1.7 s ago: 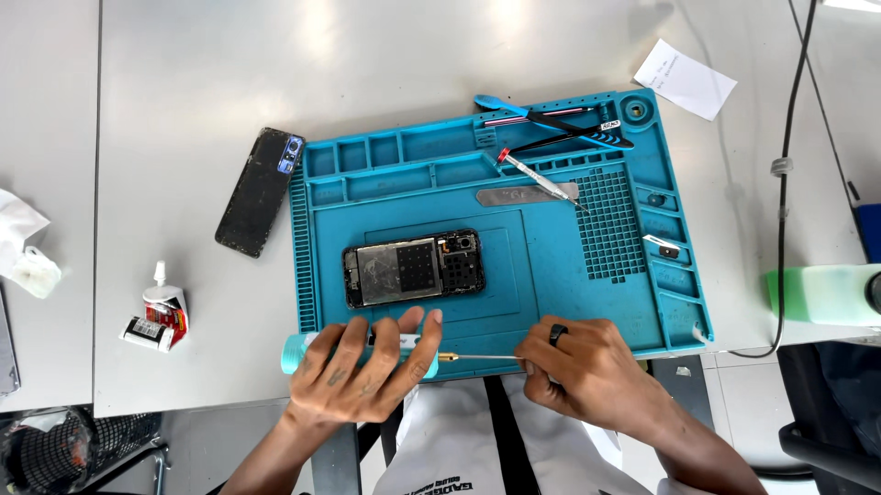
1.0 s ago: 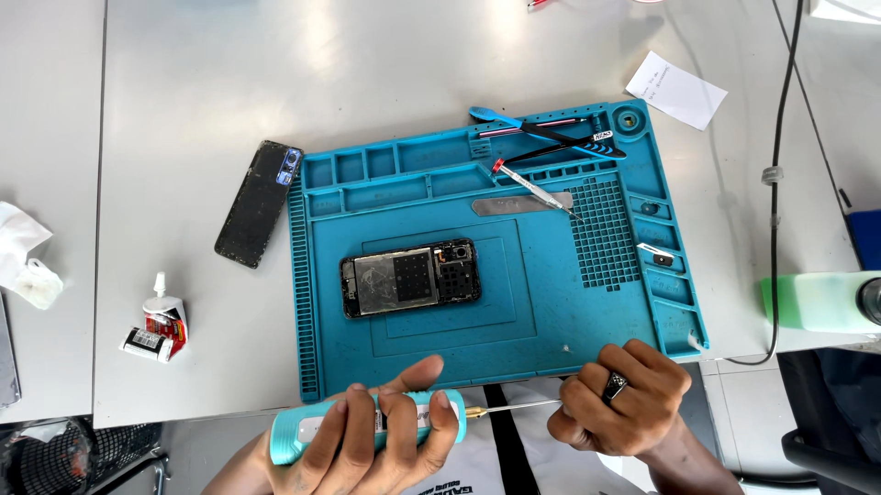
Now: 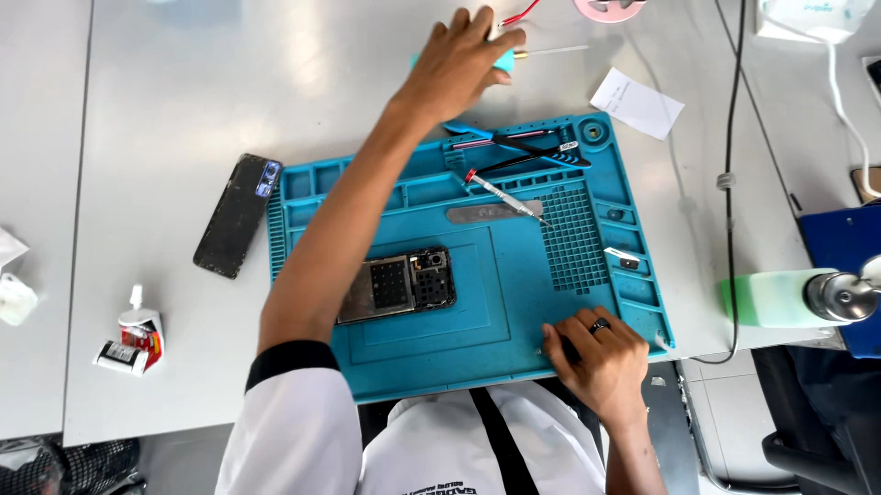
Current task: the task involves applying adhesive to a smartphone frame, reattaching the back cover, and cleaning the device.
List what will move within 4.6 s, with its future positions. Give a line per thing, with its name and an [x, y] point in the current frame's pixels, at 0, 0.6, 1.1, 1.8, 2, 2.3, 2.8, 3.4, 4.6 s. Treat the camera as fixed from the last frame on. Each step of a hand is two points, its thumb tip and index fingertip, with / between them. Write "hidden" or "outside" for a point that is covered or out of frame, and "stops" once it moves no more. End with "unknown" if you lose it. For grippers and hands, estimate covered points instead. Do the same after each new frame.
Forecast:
teal electric glue remover tool: [471, 60] [485, 98] stops
black smartphone body: [390, 286] [390, 286] [390, 286] [390, 286] [390, 286] [390, 286] [390, 286] [376, 285] [384, 315]
silver screwdriver with red cap: [504, 197] [504, 197] [509, 183] [516, 167] [507, 169] stops
blue cleaning brush: [512, 143] [514, 140] [484, 155] [480, 144] stops
flat metal pry blade: [493, 212] [493, 212] [493, 212] [516, 198] [516, 199] hidden hidden hidden hidden
left hand: [500, 78]/[517, 36] [519, 232]/[548, 154] [518, 182]/[533, 149] [482, 194]/[494, 189] [475, 199]/[485, 205] [475, 194]/[490, 197] [475, 163]/[486, 164] [307, 285]/[303, 266] [243, 242]/[191, 190]
right hand: [546, 322]/[560, 342] [547, 318]/[561, 338] [548, 317]/[563, 339] [546, 320]/[560, 338] [543, 320]/[557, 339] [542, 319]/[556, 340] [541, 322]/[553, 339] [528, 321]/[540, 323] [480, 335]/[469, 270]

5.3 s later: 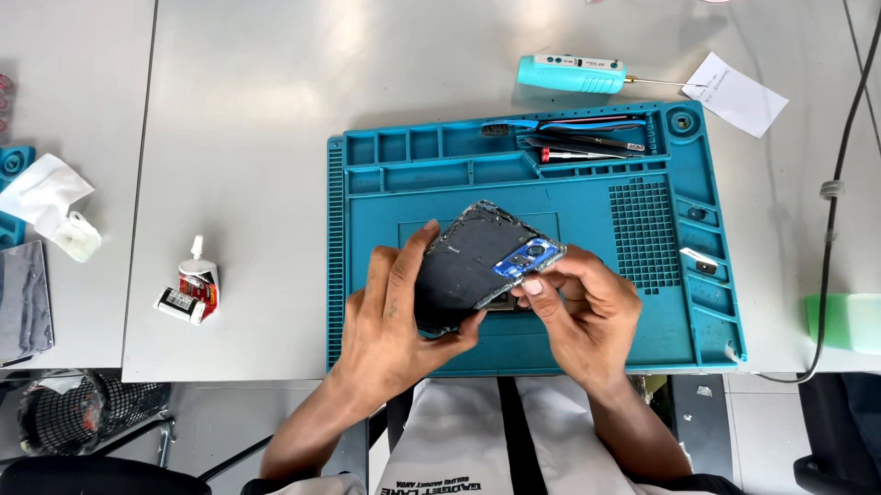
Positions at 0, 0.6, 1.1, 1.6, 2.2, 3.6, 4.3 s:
blue phone back cover: [479, 264] [524, 314] [511, 313] [585, 316] [551, 367] [552, 332] [560, 352]
left hand: [476, 310]/[427, 229] [514, 393]/[490, 275] [451, 358]/[559, 331] [503, 359]/[507, 351] [458, 358]/[461, 342] [447, 333]/[457, 335] [477, 354]/[469, 356]
right hand: [529, 287]/[536, 275] [648, 339]/[636, 349] [755, 454]/[765, 445] [645, 331]/[673, 290] [644, 432]/[635, 406] [581, 363]/[648, 333] [546, 370]/[558, 352]

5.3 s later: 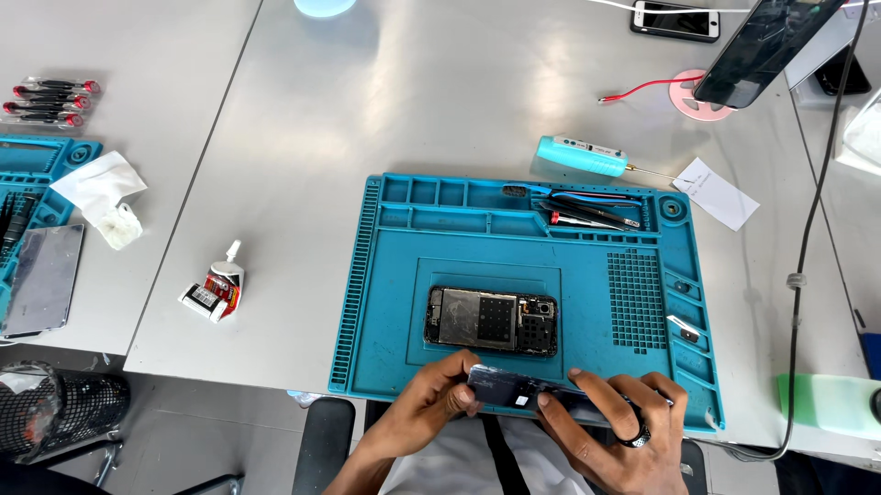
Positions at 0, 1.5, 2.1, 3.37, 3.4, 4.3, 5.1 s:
blue phone back cover: [548, 397] [544, 399] [540, 407] [536, 440] [536, 440] [564, 411] [540, 404]
left hand: [467, 386]/[476, 394] [470, 392]/[468, 404] [462, 409]/[476, 417] [454, 432]/[467, 452] [455, 433]/[468, 453] [484, 420]/[486, 387] [466, 411]/[473, 376]
right hand: [541, 406]/[546, 393] [543, 407]/[534, 394] [538, 418]/[533, 407] [535, 456]/[538, 435] [534, 456]/[538, 435] [557, 432]/[564, 398] [535, 433]/[535, 392]

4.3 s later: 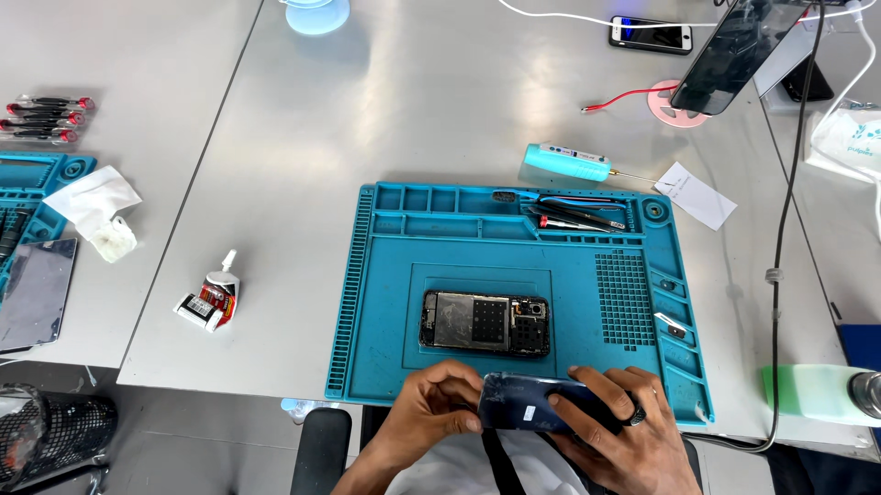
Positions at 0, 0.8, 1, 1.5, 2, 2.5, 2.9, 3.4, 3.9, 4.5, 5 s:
blue phone back cover: [557, 407] [534, 402] [527, 392] [478, 319] [479, 321] [478, 319] [487, 320] [497, 320] [496, 317] [499, 318] [500, 301]
black smartphone body: [485, 323] [485, 323] [485, 323] [485, 323] [485, 323] [485, 323] [485, 323] [485, 323] [485, 323] [498, 322] [500, 304]
left hand: [480, 419]/[481, 387] [463, 412]/[468, 378] [432, 390]/[447, 382] [439, 369]/[446, 298] [435, 352]/[440, 303] [434, 352]/[438, 307] [442, 358]/[439, 312] [468, 352]/[465, 317] [462, 343]/[472, 309] [481, 349]/[485, 306] [493, 318]/[488, 294]
right hand: [552, 429]/[557, 394] [530, 431]/[529, 390] [528, 423]/[524, 378] [486, 359]/[473, 316] [487, 362]/[473, 316] [503, 360]/[483, 322] [536, 357]/[513, 323] [536, 350]/[528, 328] [551, 349]/[559, 342] [551, 350]/[555, 351] [556, 328]/[569, 310]

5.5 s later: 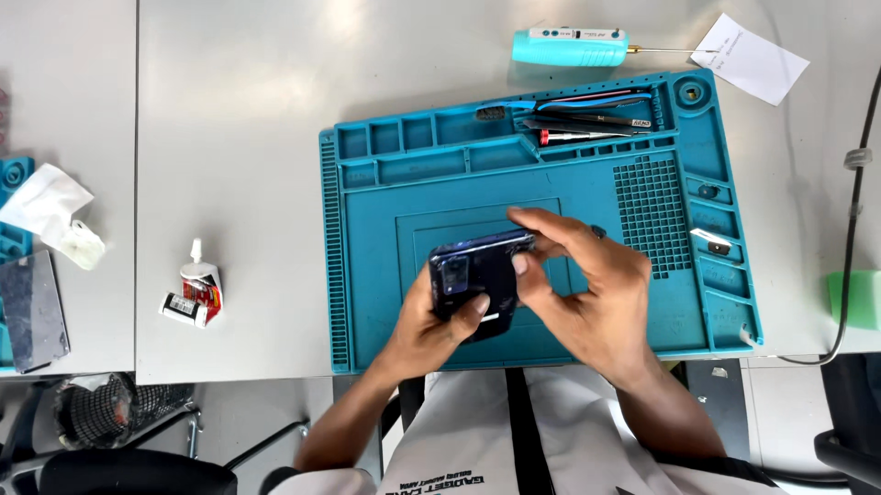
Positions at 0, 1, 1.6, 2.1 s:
blue phone back cover: [478, 282] [465, 257] [470, 259] [462, 256]
black smartphone body: [478, 278] [469, 255] [473, 256] [464, 254]
left hand: [482, 300]/[480, 255] [476, 264]/[469, 241] [487, 266]/[478, 241] [472, 268]/[466, 244]
right hand: [518, 257]/[516, 225] [518, 222]/[491, 209] [528, 208]/[498, 194] [520, 222]/[515, 214]

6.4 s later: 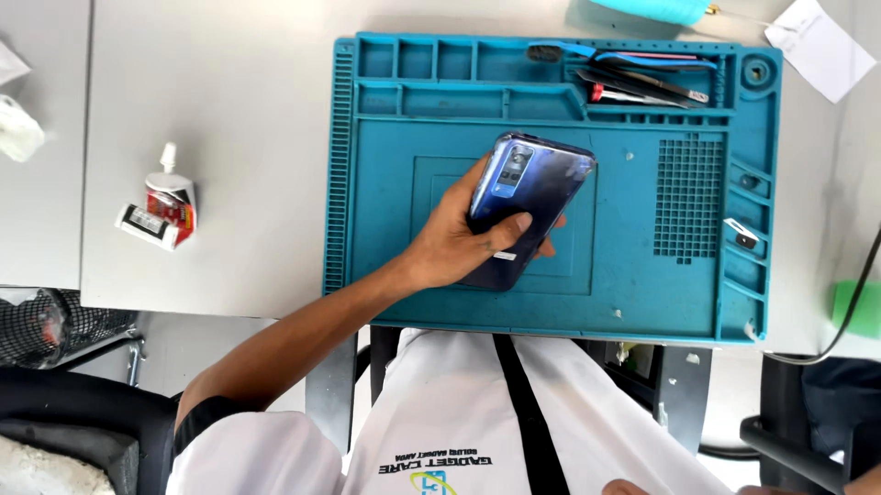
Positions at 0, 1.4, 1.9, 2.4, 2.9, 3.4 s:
blue phone back cover: [524, 209] [530, 212] [524, 211] [539, 222] [528, 222] [530, 222]
black smartphone body: [524, 209] [530, 212] [524, 211] [539, 222] [525, 218] [527, 218]
left hand: [529, 221]/[537, 164] [535, 223]/[544, 164] [528, 224]/[542, 165] [537, 235]/[553, 197] [537, 252]/[555, 214] [535, 253]/[552, 212]

